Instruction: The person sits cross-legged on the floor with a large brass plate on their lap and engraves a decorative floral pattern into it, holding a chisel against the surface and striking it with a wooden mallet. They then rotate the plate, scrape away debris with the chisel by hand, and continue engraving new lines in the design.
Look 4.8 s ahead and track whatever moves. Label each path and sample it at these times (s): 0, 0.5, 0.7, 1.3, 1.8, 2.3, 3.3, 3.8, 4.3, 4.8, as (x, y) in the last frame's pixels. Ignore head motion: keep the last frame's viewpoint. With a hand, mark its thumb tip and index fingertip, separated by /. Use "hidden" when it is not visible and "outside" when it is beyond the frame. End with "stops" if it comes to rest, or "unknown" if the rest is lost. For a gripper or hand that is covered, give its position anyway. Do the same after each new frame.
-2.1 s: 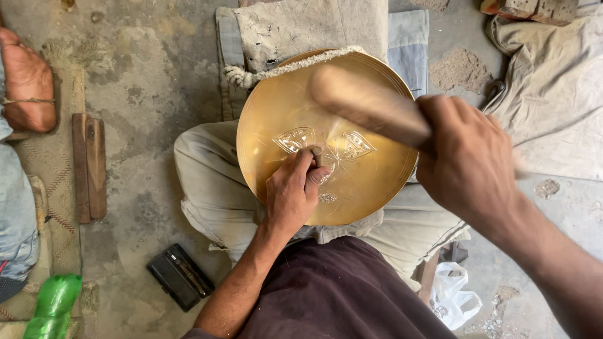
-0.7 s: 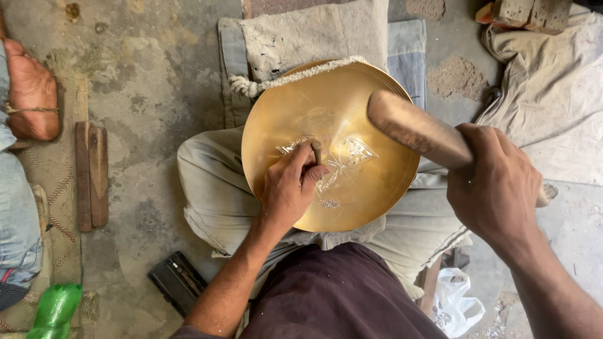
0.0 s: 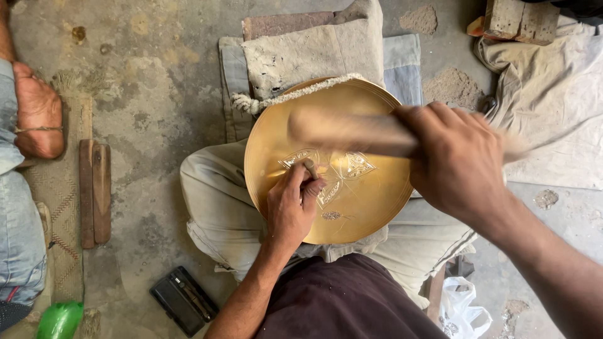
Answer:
wooden mallet stick: (405, 136) (407, 141) (435, 153) (428, 178) (446, 229) (447, 198) (408, 128) (405, 136) (420, 151) (431, 174)
small engraving chisel: (310, 168) (314, 168) (319, 169) (339, 174) (358, 191) (346, 180) (317, 161) (316, 161) (320, 164) (333, 168)
left hand: (326, 180)/(313, 168) (328, 180)/(315, 171) (331, 181)/(319, 168) (340, 187)/(337, 172) (341, 193)/(367, 185) (343, 192)/(349, 175) (328, 174)/(319, 160) (328, 175)/(315, 168) (331, 178)/(320, 166) (336, 183)/(335, 161)
right hand: (413, 138)/(405, 111) (411, 144)/(408, 119) (422, 150)/(409, 130) (434, 198)/(439, 169) (412, 243)/(439, 226) (429, 207)/(441, 181) (414, 145)/(425, 118) (409, 142)/(412, 116) (424, 158)/(427, 129) (425, 193)/(438, 166)

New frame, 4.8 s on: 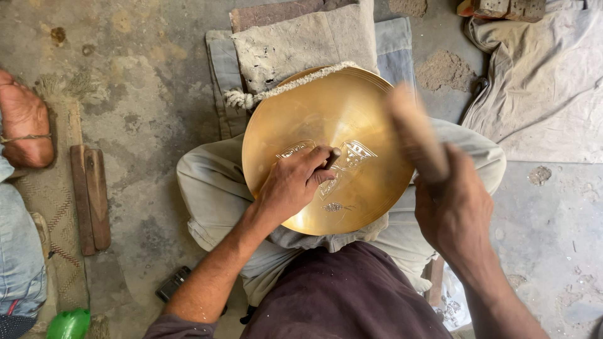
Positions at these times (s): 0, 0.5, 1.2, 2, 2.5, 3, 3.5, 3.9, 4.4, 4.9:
wooden mallet stick: (429, 158) (411, 212) (439, 178) (415, 106) (392, 117) (449, 166) (449, 210) (443, 224) (463, 267) (454, 287)
small engraving chisel: (331, 158) (354, 182) (344, 168) (307, 153) (312, 153) (339, 162) (347, 167) (308, 150) (215, 246) (255, 261)
left hand: (335, 173)/(332, 152) (341, 181)/(357, 176) (337, 181)/(345, 164) (323, 163)/(310, 156) (323, 164)/(312, 155) (337, 176)/(340, 156) (328, 167)/(356, 160) (321, 153)/(318, 143) (233, 243)/(220, 238) (274, 261)/(262, 255)
right hand: (423, 178)/(435, 150) (415, 225)/(440, 208) (425, 194)/(439, 177) (412, 109)/(395, 92) (410, 126)/(402, 100) (437, 176)/(444, 153) (413, 204)/(435, 189) (419, 206)/(442, 186) (427, 218)/(446, 207) (417, 230)/(449, 217)

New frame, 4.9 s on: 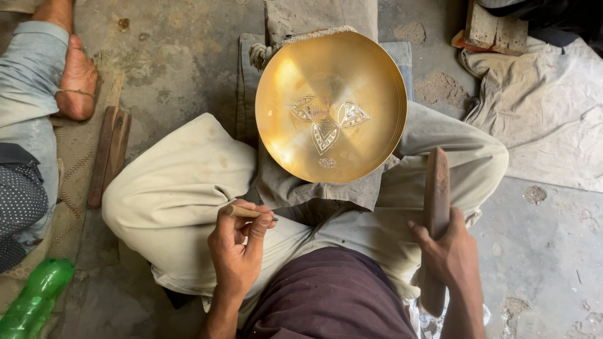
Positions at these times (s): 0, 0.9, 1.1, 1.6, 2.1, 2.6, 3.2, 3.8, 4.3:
wooden mallet stick: (435, 226) (378, 163) (378, 163) hidden hidden hidden hidden hidden hidden
small engraving chisel: (249, 213) (257, 117) (264, 167) (261, 169) (264, 66) (256, 31) (375, 74) (293, 89) (351, 205)
knotted white rope: (294, 40) (294, 40) (294, 40) (294, 40) (294, 40) (267, 38) (304, 48) (320, 66) (281, 68)
left hand: (267, 216)/(256, 209) (269, 120)/(260, 115) (276, 164)/(267, 170) (273, 165)/(274, 176) (282, 73)/(264, 44) (290, 65)/(284, 45) (399, 84)/(412, 67) (297, 86)/(300, 65) (342, 214)/(351, 184)
right hand: (411, 225)/(443, 218) (396, 152)/(402, 150) (399, 111)/(403, 103) (399, 131)/(415, 117) (396, 137)/(418, 115) (387, 125)/(409, 100) (381, 120)/(404, 91) (391, 139)/(406, 124) (372, 223)/(378, 189)

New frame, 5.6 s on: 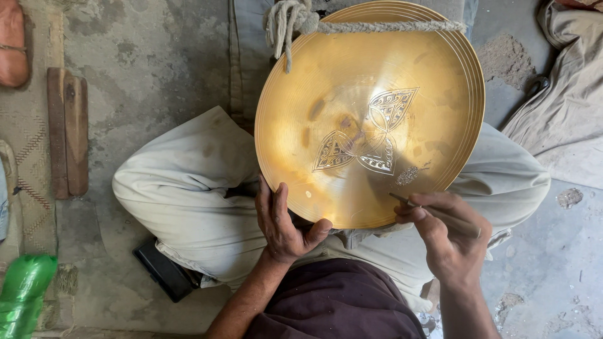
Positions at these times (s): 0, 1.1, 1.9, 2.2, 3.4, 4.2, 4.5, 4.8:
small engraving chisel: (435, 215) (363, 177) (368, 189) (368, 191) (374, 204) (387, 210) (439, 192) (575, 204)
left hand: (330, 225)/(280, 182) (337, 227)/(290, 183) (340, 229)/(294, 184) (339, 228)/(294, 184) (337, 229)/(292, 186) (336, 229)/(292, 186) (336, 227)/(288, 183) (332, 224)/(284, 180)
right hand: (419, 211)/(415, 199) (348, 180)/(342, 173) (358, 191)/(353, 182) (360, 195)/(351, 186) (361, 213)/(361, 205) (375, 222)/(369, 215) (432, 198)/(418, 191) (573, 194)/(566, 195)

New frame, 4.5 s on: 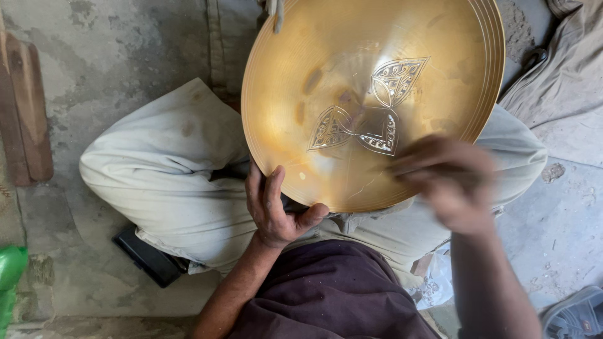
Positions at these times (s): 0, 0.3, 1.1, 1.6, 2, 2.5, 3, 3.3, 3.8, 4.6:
round brass plate: (372, 92) (365, 93) (360, 90) (355, 89) (349, 88) (346, 89) (351, 91) stops
small engraving chisel: (438, 171) (565, 180) (514, 191) (514, 189) (420, 197) (401, 191) (403, 195) (403, 200) (399, 206) (393, 211)
left hand: (330, 209)/(279, 165) (326, 206)/(274, 162) (331, 195)/(271, 140) (325, 193)/(267, 141) (320, 196)/(263, 146) (320, 202)/(264, 153) (325, 206)/(268, 152) (326, 205)/(269, 154) (327, 207)/(270, 156) (323, 210)/(268, 162)
right hand: (430, 178)/(416, 171) (565, 171)/(558, 171) (525, 167)/(511, 169) (522, 166)/(511, 165) (415, 190)/(412, 179) (396, 182)/(401, 180) (395, 185)/(398, 183) (396, 189)/(399, 189) (395, 197)/(395, 196) (389, 202)/(388, 200)

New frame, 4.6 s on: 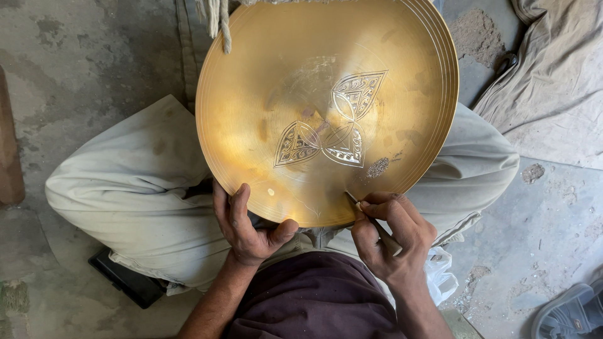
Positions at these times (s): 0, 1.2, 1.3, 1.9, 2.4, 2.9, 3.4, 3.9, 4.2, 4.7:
small engraving chisel: (372, 221) (388, 216) (385, 209) (374, 200) (372, 207) (367, 213) (364, 218) (362, 223) (360, 224) (371, 227)
right hand: (368, 212)/(367, 210) (383, 206)/(387, 205) (378, 203)/(383, 204) (366, 192)/(376, 190) (364, 197)/(370, 196) (360, 205)/(368, 204) (354, 206)/(363, 208) (353, 211)/(359, 211) (348, 212)/(356, 212) (361, 215)/(371, 213)

